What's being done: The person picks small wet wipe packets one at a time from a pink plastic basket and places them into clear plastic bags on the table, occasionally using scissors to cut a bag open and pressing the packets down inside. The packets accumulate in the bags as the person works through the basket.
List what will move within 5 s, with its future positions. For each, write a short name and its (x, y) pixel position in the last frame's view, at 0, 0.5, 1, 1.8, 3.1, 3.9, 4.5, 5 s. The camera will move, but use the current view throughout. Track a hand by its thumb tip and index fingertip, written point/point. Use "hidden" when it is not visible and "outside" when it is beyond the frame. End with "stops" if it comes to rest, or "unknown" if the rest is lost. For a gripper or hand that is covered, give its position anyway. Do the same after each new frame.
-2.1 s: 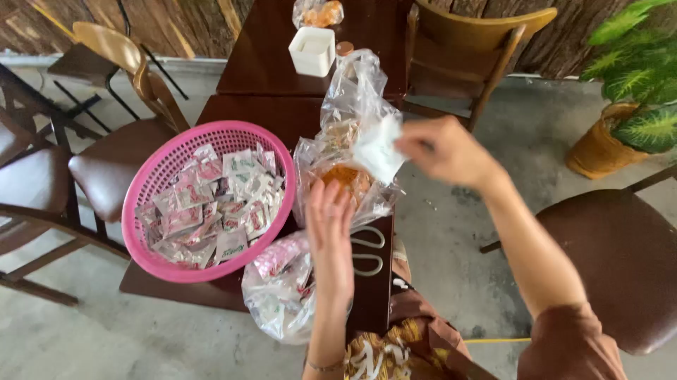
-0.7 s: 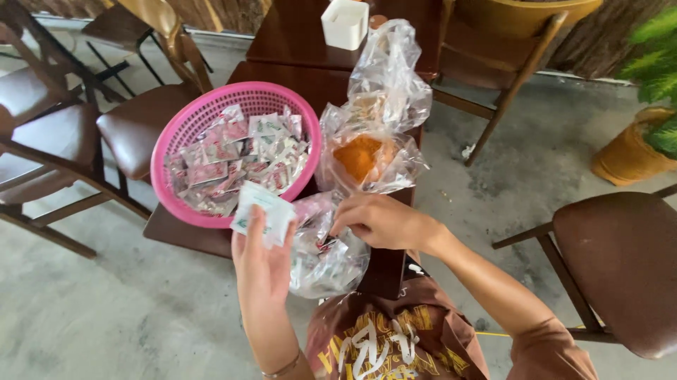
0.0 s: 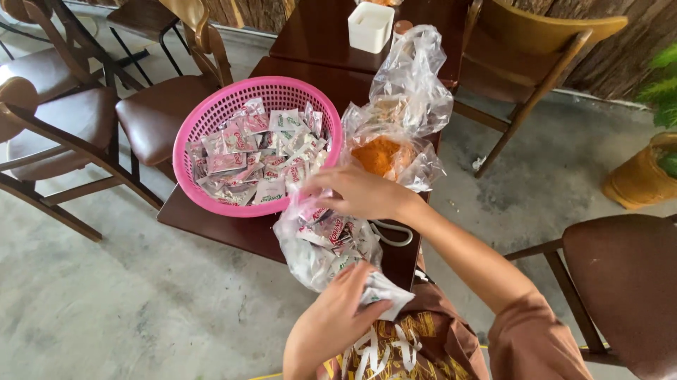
grey-handled scissors: (387, 231) (382, 226) (429, 224) (387, 255) (368, 257) (368, 228) (382, 239) hidden
bunch of white sachets with green print: (383, 292) (306, 255) (315, 244) (334, 233) (332, 245) (295, 248) (333, 234) (427, 180)
left hand: (389, 303)/(375, 273) (300, 252)/(299, 241) (308, 246)/(305, 233) (328, 240)/(334, 248) (326, 252)/(330, 245) (290, 241)/(300, 231) (328, 239)/(330, 221) (425, 188)/(412, 172)
right hand: (313, 207)/(300, 192) (410, 241)/(395, 217) (426, 247)/(432, 232) (378, 279)/(393, 258) (343, 273)/(367, 260) (352, 239)/(382, 251) (391, 246)/(396, 212) (423, 212)/(428, 177)

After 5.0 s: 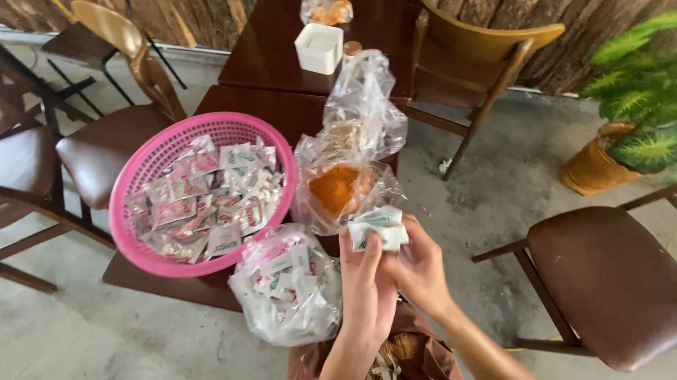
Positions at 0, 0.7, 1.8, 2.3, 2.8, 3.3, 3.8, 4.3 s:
bunch of white sachets with green print: (378, 229) (393, 148) (414, 86) (350, 121) (339, 123) stops
clear plastic bag of dried vegetable flakes: (362, 109) (362, 109) (354, 110) (342, 122) (340, 119) (339, 120) (343, 120) (344, 123)
left hand: (374, 240)/(362, 219) (395, 156)/(386, 155) (369, 144)/(379, 135) (311, 141)/(320, 134) (313, 157)/(320, 151) (309, 159)/(315, 151) (309, 159)/(317, 151) (305, 163)/(317, 152)
right hand: (375, 266)/(378, 224) (397, 159)/(387, 157) (428, 89)/(417, 82) (355, 118)/(353, 116) (348, 110)/(346, 107) (345, 117)/(335, 115) (354, 121)/(352, 117) (348, 127)/(344, 119)

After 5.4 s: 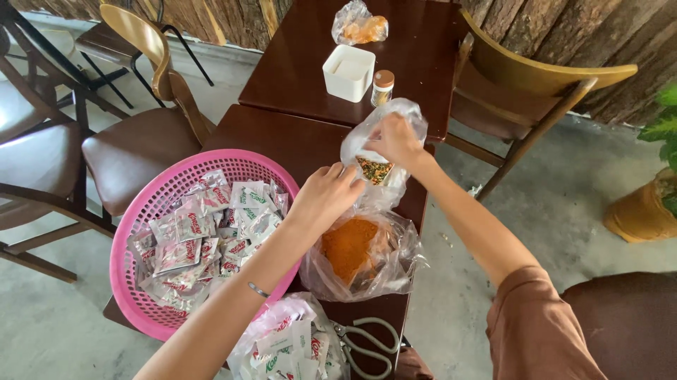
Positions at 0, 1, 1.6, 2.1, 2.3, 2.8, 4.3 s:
bunch of white sachets with green print: (371, 154) (368, 153) (366, 156) (374, 154) (412, 162) (269, 345) hidden
clear plastic bag of empty sachets: (290, 343) (290, 343) (290, 343) (290, 343) (290, 343) (293, 349) (289, 363)
left hand: (335, 198)/(350, 187) (336, 197)/(351, 184) (325, 195)/(339, 185) (327, 196)/(349, 175) (324, 231)/(329, 206) (248, 333)/(245, 320) (256, 365)/(241, 333)
right hand: (364, 146)/(371, 139) (369, 144)/(382, 142) (370, 144)/(378, 140) (390, 145)/(379, 143) (429, 162)/(417, 148) (296, 374)/(280, 358) (378, 147)/(380, 144)

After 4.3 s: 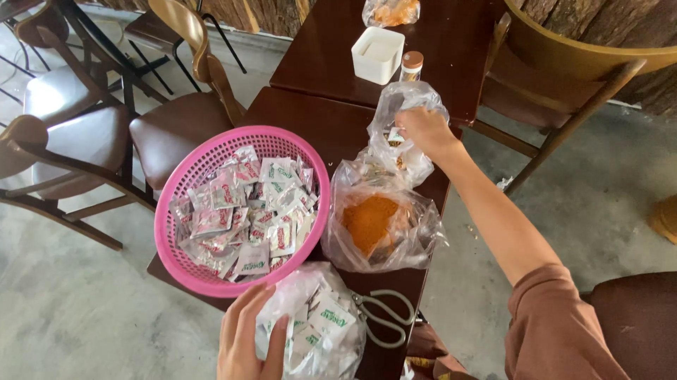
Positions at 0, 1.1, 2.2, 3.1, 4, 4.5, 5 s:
small stack of white sachets with green print: (278, 171) (278, 171) (278, 171) (248, 189) (245, 215) (249, 218) (263, 192)
left hand: (283, 318)/(270, 287) (286, 333)/(272, 305) (243, 314)/(245, 294) (219, 240)/(192, 219) (247, 224)/(238, 209) (252, 227)/(232, 198) (188, 231)/(183, 209)
right hand: (401, 129)/(402, 126) (407, 123)/(411, 118) (262, 213)/(271, 213) (248, 180)/(257, 179) (242, 211)/(244, 193) (255, 210)/(264, 205) (280, 194)/(288, 188)

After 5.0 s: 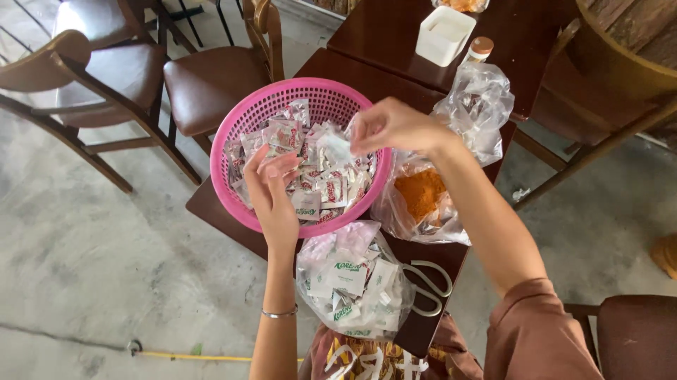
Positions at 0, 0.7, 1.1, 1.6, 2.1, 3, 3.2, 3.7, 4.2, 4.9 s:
grey-handled scissors: (419, 281) (419, 281) (419, 281) (419, 281) (419, 281) (439, 342) (428, 342) (412, 332) (407, 309) (422, 261)
small stack of white sachets with green print: (335, 147) (392, 121) (341, 217) (401, 340) (356, 320) (345, 297) (361, 301) (351, 297) (343, 297) (334, 328)
left hand: (271, 168)/(265, 147) (288, 178)/(287, 159) (358, 239)/(351, 212) (416, 372)/(408, 346) (369, 346)/(360, 325) (359, 312)/(351, 295) (377, 320)/(376, 304) (367, 312)/(366, 304) (359, 308)/(359, 299) (363, 334)/(348, 332)
right hand: (357, 150)/(365, 146) (391, 148)/(394, 147) (386, 236)/(389, 229) (375, 259)/(345, 243) (413, 266)/(407, 256) outside/(426, 334) outside/(422, 319) (407, 368)/(432, 358) (409, 343)/(416, 338) (435, 280)/(443, 258)

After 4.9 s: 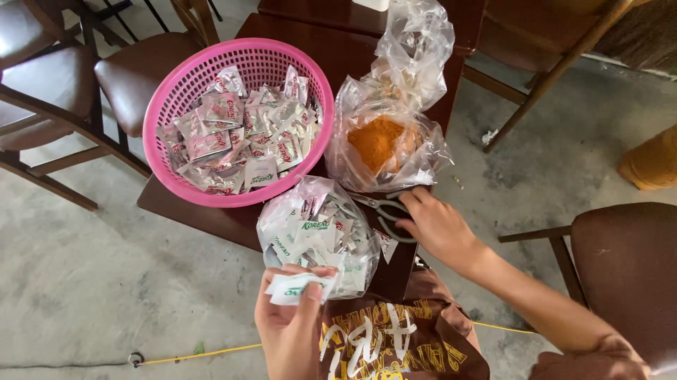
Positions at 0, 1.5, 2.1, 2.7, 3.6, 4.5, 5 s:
grey-handled scissors: (385, 211) hidden (394, 186) stops
small stack of white sachets with green print: (299, 287) (388, 199) (405, 53) hidden hidden (388, 55) (304, 201)
left hand: (318, 284)/(303, 284) (401, 211)/(392, 193) (478, 261)/(476, 238) (473, 237)/(476, 224) (469, 241)/(476, 229) (324, 230)/(325, 216) (358, 284)/(354, 257)
right hand: (399, 226)/(405, 204) (402, 205)/(393, 200) (409, 47)/(405, 44) (419, 46)/(418, 49) (422, 33)/(416, 34) (421, 45)/(412, 33) (319, 214)/(301, 197)

